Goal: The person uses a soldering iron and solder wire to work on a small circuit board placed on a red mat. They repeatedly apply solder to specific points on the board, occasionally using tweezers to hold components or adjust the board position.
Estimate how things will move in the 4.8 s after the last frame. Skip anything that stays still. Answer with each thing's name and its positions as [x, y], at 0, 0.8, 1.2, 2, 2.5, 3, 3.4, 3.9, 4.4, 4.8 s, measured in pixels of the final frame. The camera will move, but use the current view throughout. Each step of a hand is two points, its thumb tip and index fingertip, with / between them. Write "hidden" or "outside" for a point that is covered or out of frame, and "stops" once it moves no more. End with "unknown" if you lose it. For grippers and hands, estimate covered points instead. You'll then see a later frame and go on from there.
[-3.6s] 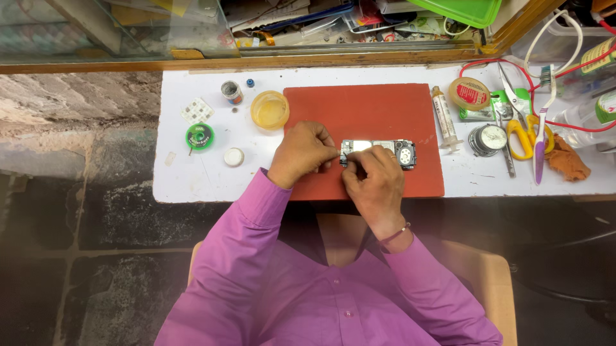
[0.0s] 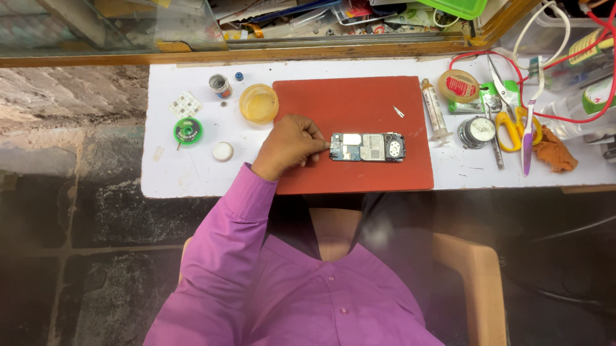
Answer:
black soldering iron: hidden hidden [548, 123] [399, 191] [400, 186] [405, 165] [374, 153] [370, 121] [330, 137] [328, 142]
phone circuit board: [368, 147] [368, 146] [368, 147] [368, 148] [369, 147] [369, 148] [345, 148] [370, 146] stops
round tub of yellow flux: [259, 104] [259, 104] [259, 104] [259, 104] [259, 104] [259, 104] [259, 104] [266, 106] [278, 104] [282, 107]
left hand: [326, 143]/[319, 148] [326, 143]/[321, 145] [326, 143]/[321, 145] [328, 143]/[321, 148] [329, 144]/[323, 148] [330, 146]/[323, 150] [329, 146]/[322, 150] [294, 123]/[258, 100] [287, 122]/[250, 84] [290, 129]/[254, 86]

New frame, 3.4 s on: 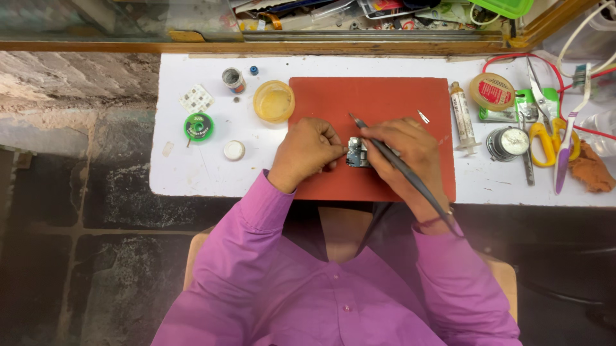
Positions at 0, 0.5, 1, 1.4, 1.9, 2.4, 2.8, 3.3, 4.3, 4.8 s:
black soldering iron: [395, 161] [393, 128] [348, 145] [344, 150] [431, 128] [435, 117] [439, 147] [432, 119] [340, 148] [334, 148]
phone circuit board: [362, 152] [387, 147] stops
round tub of yellow flux: [273, 102] [277, 102] [289, 101] [294, 104] [260, 102] [255, 95] stops
left hand: [344, 148]/[336, 152] [307, 123]/[268, 97] [299, 121]/[259, 80] [302, 129]/[263, 83] [278, 124]/[244, 91] [332, 147]/[325, 144] [329, 146]/[324, 144] [331, 147]/[325, 148] [331, 135]/[348, 141] [333, 146]/[343, 147]
right hand: [369, 137]/[370, 127] [362, 122]/[366, 112] [311, 129]/[314, 116] [317, 131]/[321, 118] [424, 115]/[420, 117] [401, 112]/[401, 104] [407, 137]/[409, 126] [421, 111]/[416, 111] [377, 284]/[374, 253] outside

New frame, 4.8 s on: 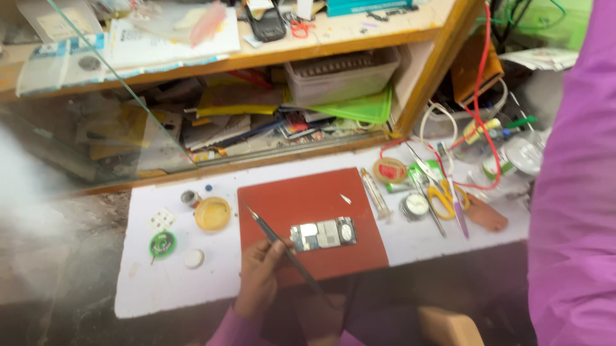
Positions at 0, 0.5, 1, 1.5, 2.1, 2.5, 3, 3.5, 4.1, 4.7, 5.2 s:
black soldering iron: [281, 246] [285, 250] [292, 243] [285, 241] [284, 243] [286, 245] [333, 257] [397, 281] [354, 252] [328, 238] [327, 240]
small yellow wire spool: hidden hidden hidden hidden [292, 209] [291, 207] [281, 211] [281, 211] [288, 206] [288, 229] [288, 233]
left hand: [279, 244]/[289, 244] [293, 256]/[297, 254] [297, 249]/[305, 249] [288, 243]/[298, 245] [285, 242]/[294, 245] [288, 244]/[296, 247] [331, 259]/[345, 265] [312, 245]/[307, 238] [290, 211]/[292, 203] [280, 222]/[291, 228] [279, 228]/[293, 236]
right hand: [455, 22]/[454, 29] [417, 5]/[419, 8] [427, 33]/[430, 29] [396, 177]/[401, 167] [297, 217]/[296, 207] [296, 212]/[297, 201] [317, 339]/[328, 298] [413, 312]/[397, 268] [341, 257]/[342, 245] [303, 242]/[315, 228] [301, 240]/[317, 233]

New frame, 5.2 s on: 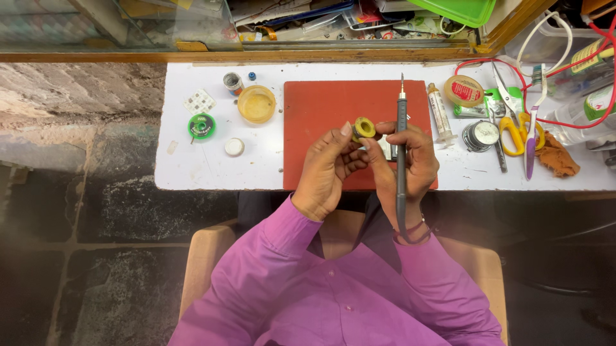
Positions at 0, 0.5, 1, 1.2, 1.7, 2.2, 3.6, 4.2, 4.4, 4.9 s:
black soldering iron: [401, 146] [408, 155] [413, 157] [407, 162] [412, 164] [446, 168] stops
small yellow wire spool: [363, 130] [352, 149] [348, 150] [353, 160] [354, 171] [238, 96] [260, 88] [253, 93] [259, 84] [254, 79]
left hand: [343, 127]/[355, 139] [353, 148]/[360, 133] [349, 156]/[356, 137] [353, 166]/[363, 146] [350, 175]/[361, 160] [246, 101]/[244, 84] [266, 99]/[267, 80] [259, 100]/[256, 85] [263, 88]/[259, 76] [262, 87]/[262, 71]
right hand: [368, 143]/[391, 136] [377, 147]/[399, 143] [376, 159]/[405, 147] [372, 161]/[398, 153] [380, 169]/[408, 166] [417, 153]/[442, 152] [415, 154]/[439, 153] [415, 154]/[437, 153] [415, 155]/[437, 153] [423, 155]/[440, 155]

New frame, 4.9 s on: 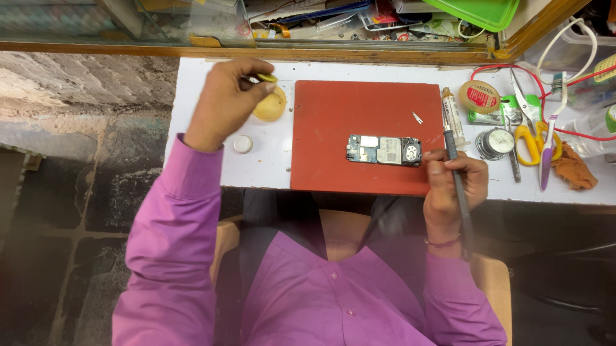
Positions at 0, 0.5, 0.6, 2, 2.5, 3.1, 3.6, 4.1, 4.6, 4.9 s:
black soldering iron: [455, 175] [450, 149] [449, 139] [445, 149] [461, 147] [450, 170] [448, 171] [435, 132] [427, 123] [426, 121]
small yellow wire spool: [265, 79] [341, 120] [342, 121] [342, 124] [341, 123] [339, 122] [342, 121] [347, 111] [352, 115] [353, 114]
left hand: [272, 87]/[272, 71] [343, 128]/[345, 112] [344, 132]/[346, 116] [344, 133]/[346, 118] [343, 133]/[345, 117] [344, 132]/[344, 116] [345, 130]/[345, 116] [348, 120]/[351, 106] stops
right hand: [434, 162]/[451, 163] [444, 144]/[429, 130] [448, 133]/[431, 124] [417, 141]/[416, 126] [441, 138]/[445, 126] [435, 149]/[435, 137] [434, 149]/[436, 134] [422, 123]/[415, 114] [412, 112]/[406, 110] [409, 109]/[402, 109]

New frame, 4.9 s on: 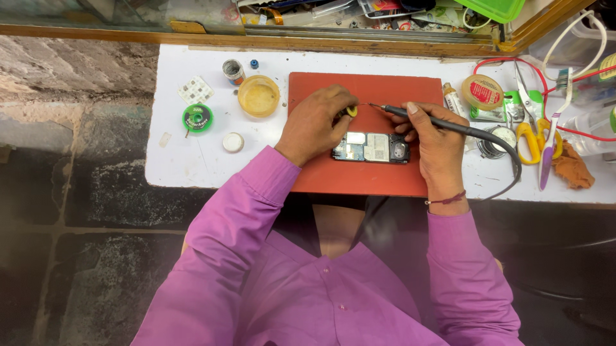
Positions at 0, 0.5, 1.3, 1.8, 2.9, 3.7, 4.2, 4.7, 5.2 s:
black soldering iron: [428, 119] [427, 119] [420, 143] [438, 165] [430, 111] [438, 114] [439, 155] [454, 132] [448, 136]
right hand: [410, 106]/[403, 105] [411, 106]/[404, 106] [401, 137]/[400, 114] [418, 158]/[417, 136] [435, 104]/[424, 105] [419, 104]/[417, 92] [420, 142]/[419, 126] [474, 130]/[450, 122] [467, 131]/[441, 125]

